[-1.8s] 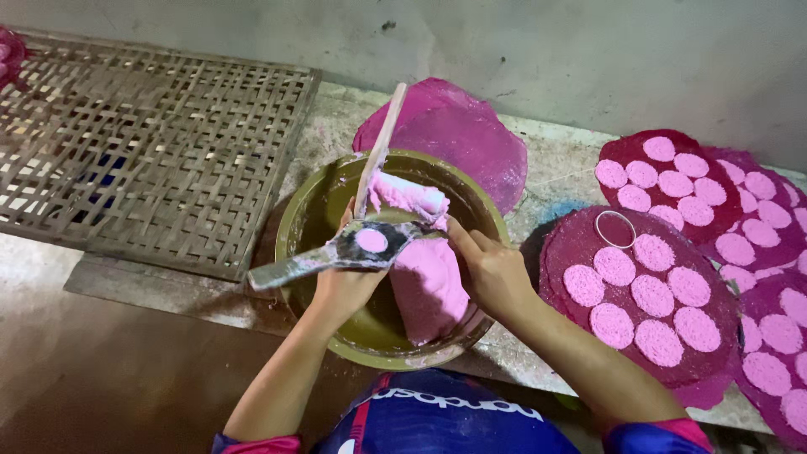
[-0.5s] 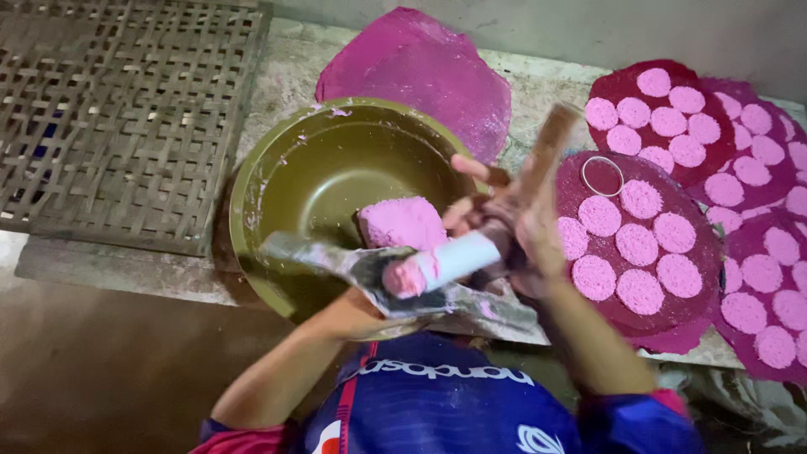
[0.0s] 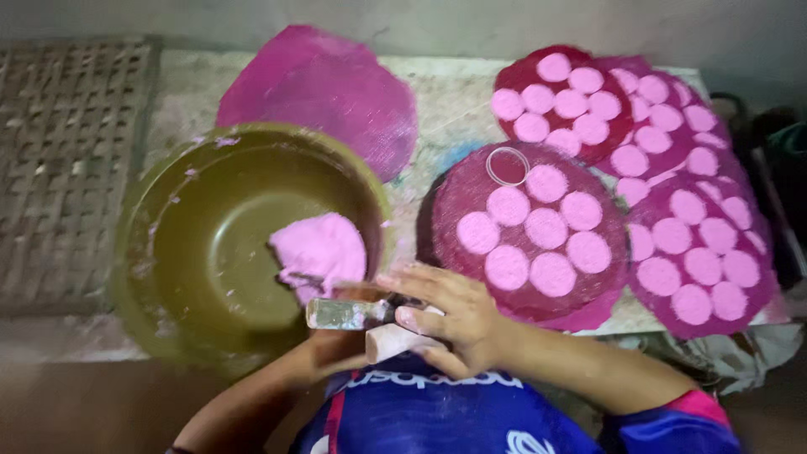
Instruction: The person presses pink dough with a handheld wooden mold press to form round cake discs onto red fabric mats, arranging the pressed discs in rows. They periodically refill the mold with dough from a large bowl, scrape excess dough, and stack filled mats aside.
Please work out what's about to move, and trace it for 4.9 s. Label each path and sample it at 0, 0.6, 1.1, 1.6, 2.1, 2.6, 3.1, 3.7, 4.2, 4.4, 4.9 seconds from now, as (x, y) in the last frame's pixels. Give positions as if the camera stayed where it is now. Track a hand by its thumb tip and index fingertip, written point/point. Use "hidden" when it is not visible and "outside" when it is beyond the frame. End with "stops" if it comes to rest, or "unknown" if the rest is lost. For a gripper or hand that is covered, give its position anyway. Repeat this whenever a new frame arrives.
wooden mold press with brass nozzle: (385, 328) (657, 239) (703, 249) (607, 221) (539, 234) (518, 230) (481, 203) (486, 198) (492, 198) (486, 202) (512, 209)
left hand: (409, 342)/(417, 313) (505, 166)/(475, 138) (457, 188)/(461, 187) (460, 266)/(424, 242) (415, 196)/(400, 176) (400, 170)/(459, 143) (385, 165)/(401, 168) (403, 153)/(416, 158) (408, 159)/(422, 162) (403, 154)/(417, 159) (461, 185)/(468, 179)
right hand: (412, 346)/(388, 307) (671, 312)/(631, 267) (706, 315)/(657, 280) (637, 281)/(586, 261) (609, 266)/(554, 287) (565, 234)/(548, 281) (514, 207)/(531, 254) (516, 210)/(532, 236) (520, 206)/(538, 241) (513, 211)/(536, 248) (547, 235)/(536, 251)

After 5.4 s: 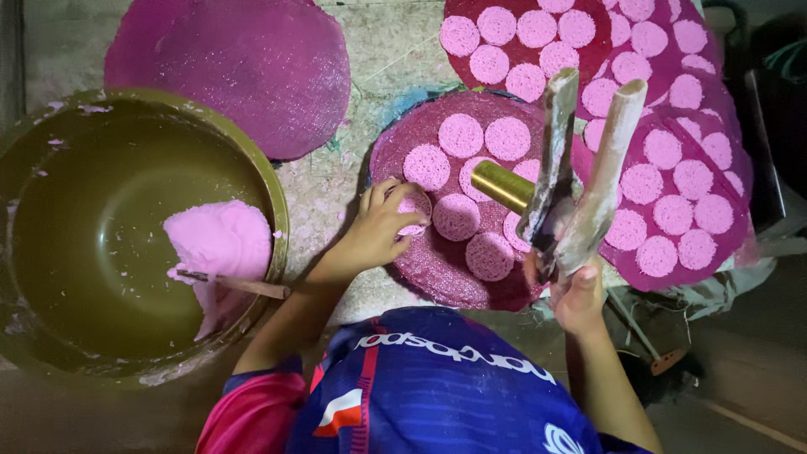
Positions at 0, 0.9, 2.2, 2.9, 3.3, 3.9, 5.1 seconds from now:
wooden mold press with brass nozzle: (565, 214) (570, 240) (567, 239) (481, 161) (267, 113) (239, 109) (239, 109)
white plastic ring: (409, 212) (409, 212) (426, 247) (367, 232) (273, 233) (165, 211) (260, 244)
left hand: (408, 240)/(422, 223) (403, 221)/(412, 216) (430, 282)/(410, 209) (388, 267)/(336, 205) (315, 261)/(228, 219) (158, 235)/(163, 204) (278, 274)/(260, 241)
right hand: (595, 278)/(546, 244) (597, 304)/(550, 261) (593, 295)/(541, 270) (483, 216)/(482, 229) (269, 133)/(286, 105) (161, 220)/(146, 220) (411, 214)/(405, 200)

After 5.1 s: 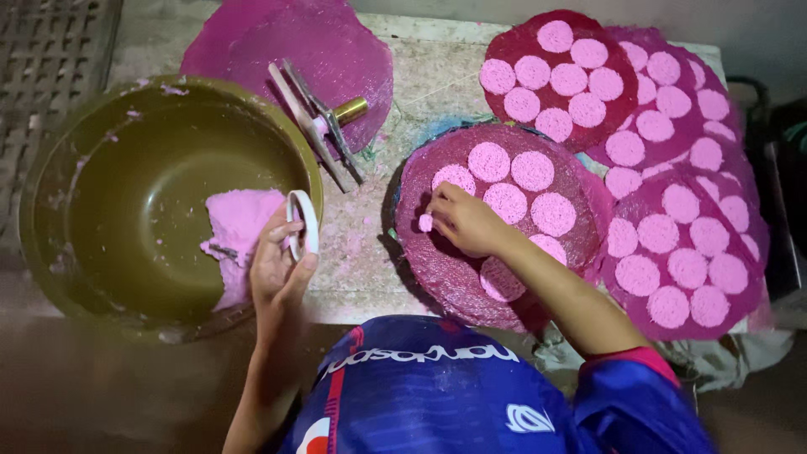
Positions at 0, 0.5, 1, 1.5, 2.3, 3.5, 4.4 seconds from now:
white plastic ring: (301, 227) (279, 259) (153, 251) (126, 215) (170, 265) (336, 207) (478, 238)
round red mesh mat stack with pink discs: (501, 224) (501, 224) (501, 224) (501, 224) (501, 224) (412, 111) (355, 104)
pink dough disc: (427, 222) (308, 154) (232, 241) hidden hidden hidden hidden
left hand: (311, 257)/(300, 225) (316, 273)/(234, 262) (200, 265)/(89, 247) (176, 237)/(55, 199) (202, 291)/(117, 235) (357, 240)/(310, 184) (482, 257)/(475, 212)
right hand: (435, 230)/(432, 216) (329, 165)/(323, 147) (223, 257)/(188, 248) (260, 207)/(229, 194) (287, 240)/(270, 235) (491, 147)/(515, 125) (455, 252)/(462, 234)

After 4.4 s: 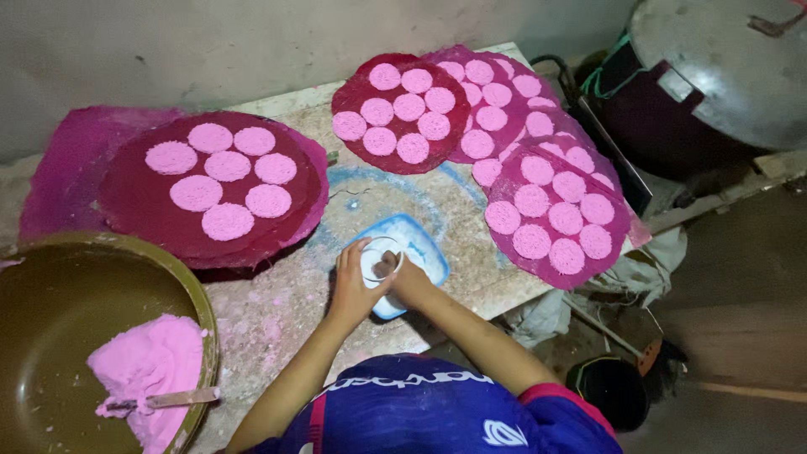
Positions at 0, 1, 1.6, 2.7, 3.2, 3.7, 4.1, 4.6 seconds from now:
white plastic ring: (382, 260) (390, 283) (381, 273) stops
left hand: (394, 275)/(369, 239) (392, 272)/(400, 279) (369, 281)/(369, 265) (392, 262)/(396, 268) (384, 263)/(389, 259) stops
right hand: (374, 281)/(374, 262) (403, 275)/(394, 262) (386, 286)/(378, 279) (397, 262)/(391, 245) (397, 268)/(391, 262) (392, 279)/(388, 269) (391, 286)/(388, 278) (393, 285)/(391, 276)

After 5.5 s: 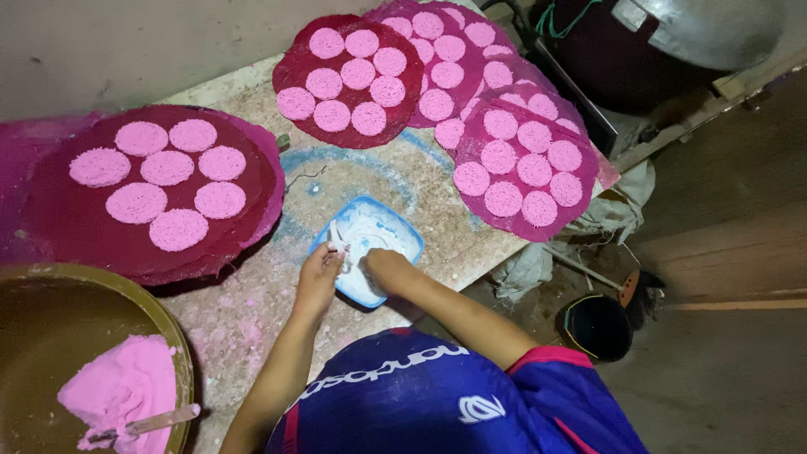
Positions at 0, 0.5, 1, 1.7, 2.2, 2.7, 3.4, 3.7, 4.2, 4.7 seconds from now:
white plastic ring: (337, 245) (362, 256) (370, 249) (380, 237) (375, 199) (365, 198) (441, 186) (430, 193) (326, 259) (294, 264)
round red mesh mat stack with pink discs: (154, 192) (154, 192) (154, 192) (154, 192) (154, 192) (133, 174) (268, 178) (353, 236) (362, 234) (359, 226)
left hand: (342, 252)/(348, 248) (362, 257)/(360, 258) (363, 256)/(372, 252) (357, 258)/(355, 258) (338, 260)/(338, 230) (110, 232)/(120, 220) (242, 270)/(237, 253) (310, 309)/(312, 289) (304, 305)/(296, 287) (299, 308)/(282, 295)
right hand: (369, 277)/(368, 270) (377, 255)/(361, 240) (361, 238)/(352, 237) (391, 230)/(378, 216) (397, 210)/(390, 204) (385, 221)/(382, 217) (452, 219)/(449, 211) (444, 224)/(439, 216) (358, 275)/(344, 269) (326, 275)/(313, 275)

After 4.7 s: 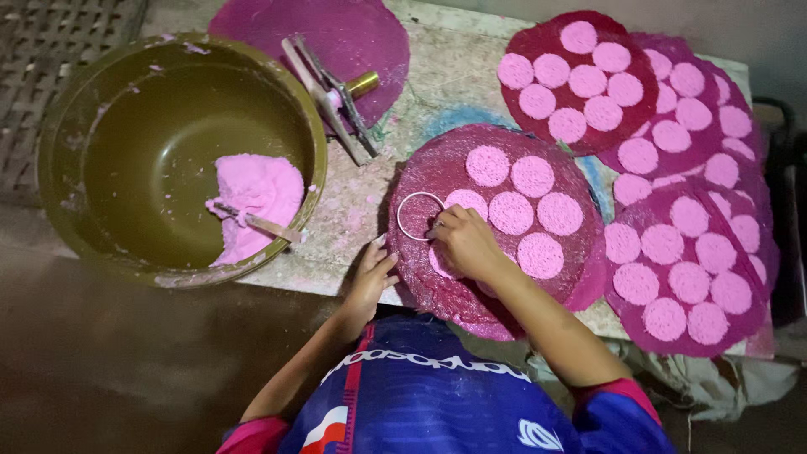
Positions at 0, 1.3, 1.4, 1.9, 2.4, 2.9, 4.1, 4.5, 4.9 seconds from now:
wooden mold press with brass nozzle: (333, 100) (265, 159) (286, 150) (447, 206) (432, 208) (426, 194) (177, 308) (132, 202) (79, 216)
wooden-handled dough knife: (258, 222) (258, 222) (258, 222) (258, 222) (258, 222) (258, 222) (258, 222) (258, 222) (261, 183)
left hand: (396, 251)/(389, 230) (166, 202)/(181, 81) (102, 102)/(170, 48) (349, 134)/(381, 152) (339, 141)/(365, 162) (326, 123)/(352, 150) (192, 306)/(203, 291) (145, 242)/(163, 226) (133, 200)/(103, 181)
right hand: (440, 244)/(431, 236) (337, 191)/(330, 181) (391, 196)/(378, 195) (496, 212)/(509, 261) (467, 213)/(489, 251) (456, 209)/(466, 220) (224, 300)/(253, 282) (196, 113)/(141, 89) (288, 193)/(279, 181)

